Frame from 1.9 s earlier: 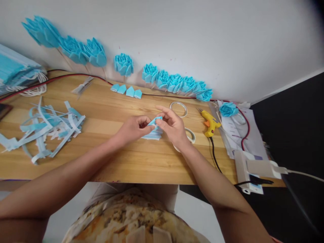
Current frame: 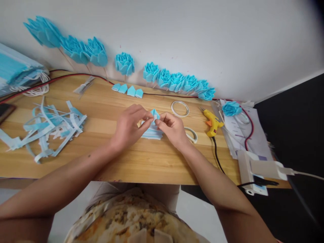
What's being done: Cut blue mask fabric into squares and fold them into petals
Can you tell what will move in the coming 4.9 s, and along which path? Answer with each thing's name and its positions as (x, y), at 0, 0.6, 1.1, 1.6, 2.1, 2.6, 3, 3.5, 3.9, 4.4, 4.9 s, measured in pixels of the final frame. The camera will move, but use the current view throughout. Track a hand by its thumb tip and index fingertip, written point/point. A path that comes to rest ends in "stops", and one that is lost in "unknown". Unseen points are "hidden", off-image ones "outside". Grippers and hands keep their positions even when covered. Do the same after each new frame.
left hand: (151, 118)/(151, 121) (153, 120)/(153, 122) (152, 119)/(152, 123) (150, 120)/(153, 123) (153, 115)/(152, 110) (154, 120)/(149, 124) (155, 119)/(148, 123) (154, 117)/(148, 120) (150, 113)/(146, 116) (152, 119)/(153, 120) (151, 119)/(152, 123)

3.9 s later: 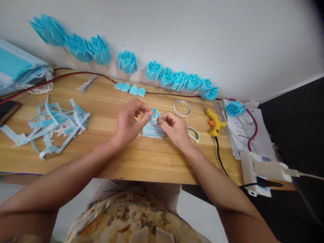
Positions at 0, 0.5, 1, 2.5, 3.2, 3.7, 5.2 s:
folded blue fabric petal: (155, 115) (156, 116) (157, 117) (156, 114) (157, 113) (160, 110) (155, 116)
left hand: (153, 111)/(149, 115) (155, 118)/(156, 118) (154, 118)/(154, 121) (62, 112)/(65, 113) (62, 110)/(50, 79) (155, 113)/(156, 114) (155, 120)/(153, 124)
right hand: (158, 120)/(159, 123) (158, 121)/(158, 125) (158, 122)/(158, 125) (159, 118)/(160, 121) (161, 117)/(161, 119) (164, 114)/(163, 118) (158, 122)/(158, 126)

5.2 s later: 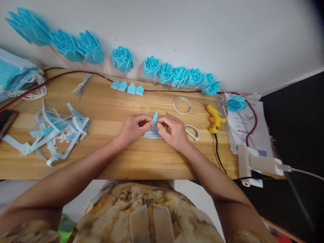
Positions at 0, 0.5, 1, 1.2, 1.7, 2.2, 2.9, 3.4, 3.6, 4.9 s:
left hand: (154, 123)/(153, 127) (154, 124)/(153, 128) (155, 121)/(149, 126) (152, 116)/(149, 122) (152, 122)/(153, 122) (150, 123)/(152, 125) (150, 126)/(153, 125) stops
right hand: (158, 125)/(158, 129) (158, 125)/(158, 129) (160, 120)/(161, 125) (160, 121)/(162, 125) (158, 123)/(159, 126) (158, 124)/(157, 127) (157, 125)/(156, 128) (157, 124)/(157, 129) (157, 125)/(157, 129) (162, 118)/(163, 121)

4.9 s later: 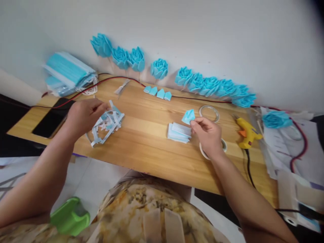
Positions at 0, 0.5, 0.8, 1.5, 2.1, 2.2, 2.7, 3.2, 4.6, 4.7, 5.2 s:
folded blue fabric petal: (189, 117) (187, 118) (188, 120) (182, 131) (158, 131) stops
folded blue fabric petal: (168, 96) (168, 96) (168, 96) (168, 96) (168, 96) (168, 96) (168, 96) (168, 96) (164, 124) (164, 125) (165, 119)
right hand: (191, 122)/(191, 125) (191, 123)/(190, 126) (191, 123)/(189, 125) (188, 126)/(181, 129) (159, 123)/(160, 126) (159, 122)/(159, 126) (167, 108)/(166, 110) (170, 99)/(171, 97) (166, 127)/(167, 130) (166, 127)/(167, 131) (168, 124)/(169, 126)

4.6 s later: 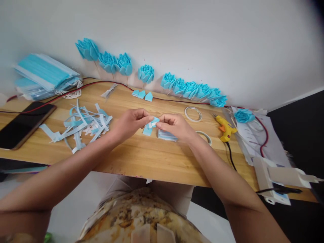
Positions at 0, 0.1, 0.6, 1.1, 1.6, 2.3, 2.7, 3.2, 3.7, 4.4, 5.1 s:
left hand: (154, 118)/(149, 124) (154, 119)/(149, 124) (155, 123)/(154, 125) (152, 123)/(154, 124) (149, 125)/(151, 128) (149, 127)/(151, 128) (149, 127)/(152, 128) (147, 124)/(151, 125) (98, 111)/(99, 117) (142, 117)/(143, 119) (154, 124)/(149, 129)

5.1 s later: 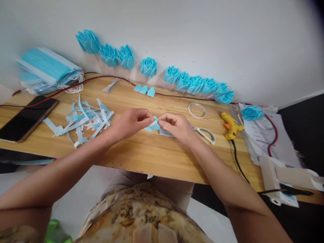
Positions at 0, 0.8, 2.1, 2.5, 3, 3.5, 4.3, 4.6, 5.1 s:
folded blue fabric petal: (155, 123) (158, 113) (160, 117) (158, 116) (157, 116) (156, 115) (159, 115) stops
left hand: (155, 119)/(151, 125) (154, 114)/(147, 123) (151, 121)/(154, 123) (153, 115)/(152, 113) (157, 119)/(150, 124) (156, 118)/(149, 124) (154, 120)/(155, 120) (153, 121)/(154, 123) (152, 120)/(153, 124)
right hand: (157, 123)/(156, 124) (158, 119)/(161, 124) (159, 122)/(165, 128) stops

